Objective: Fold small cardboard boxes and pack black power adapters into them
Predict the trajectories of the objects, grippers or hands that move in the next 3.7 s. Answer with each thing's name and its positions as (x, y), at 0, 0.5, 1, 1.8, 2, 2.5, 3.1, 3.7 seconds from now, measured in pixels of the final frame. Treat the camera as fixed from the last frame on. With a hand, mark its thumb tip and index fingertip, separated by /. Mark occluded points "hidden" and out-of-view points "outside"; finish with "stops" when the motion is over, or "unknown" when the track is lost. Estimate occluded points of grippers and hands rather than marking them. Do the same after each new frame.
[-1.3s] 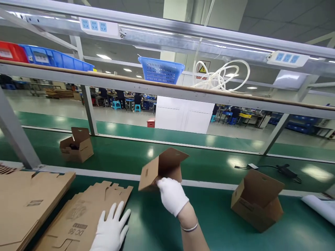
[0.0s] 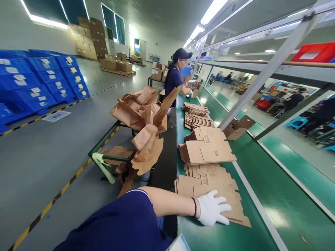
left hand: (216, 219)/(228, 224) (218, 219)/(227, 223) (222, 223)/(226, 219) (216, 209)/(226, 212) (216, 208)/(225, 209) (217, 216)/(229, 219) (219, 222)/(224, 215) (217, 214)/(226, 214)

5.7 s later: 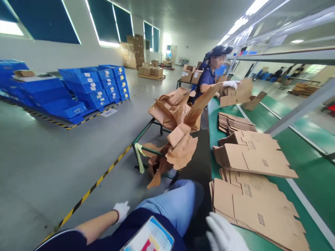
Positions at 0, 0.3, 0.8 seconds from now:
left hand: (130, 214)/(129, 209) (129, 191)/(128, 186) (128, 166)/(128, 161)
right hand: (211, 233)/(206, 220) (188, 216)/(184, 212) (191, 225)/(187, 224)

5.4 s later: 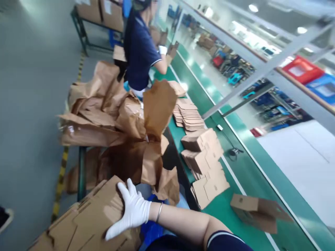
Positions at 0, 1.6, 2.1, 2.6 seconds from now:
stack of flat cardboard blanks with printed stripes: (89, 222) (254, 183) (260, 196) (260, 196)

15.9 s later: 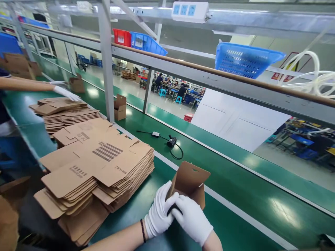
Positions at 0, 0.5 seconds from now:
right hand: (176, 210)/(171, 206) (176, 210)/(170, 194)

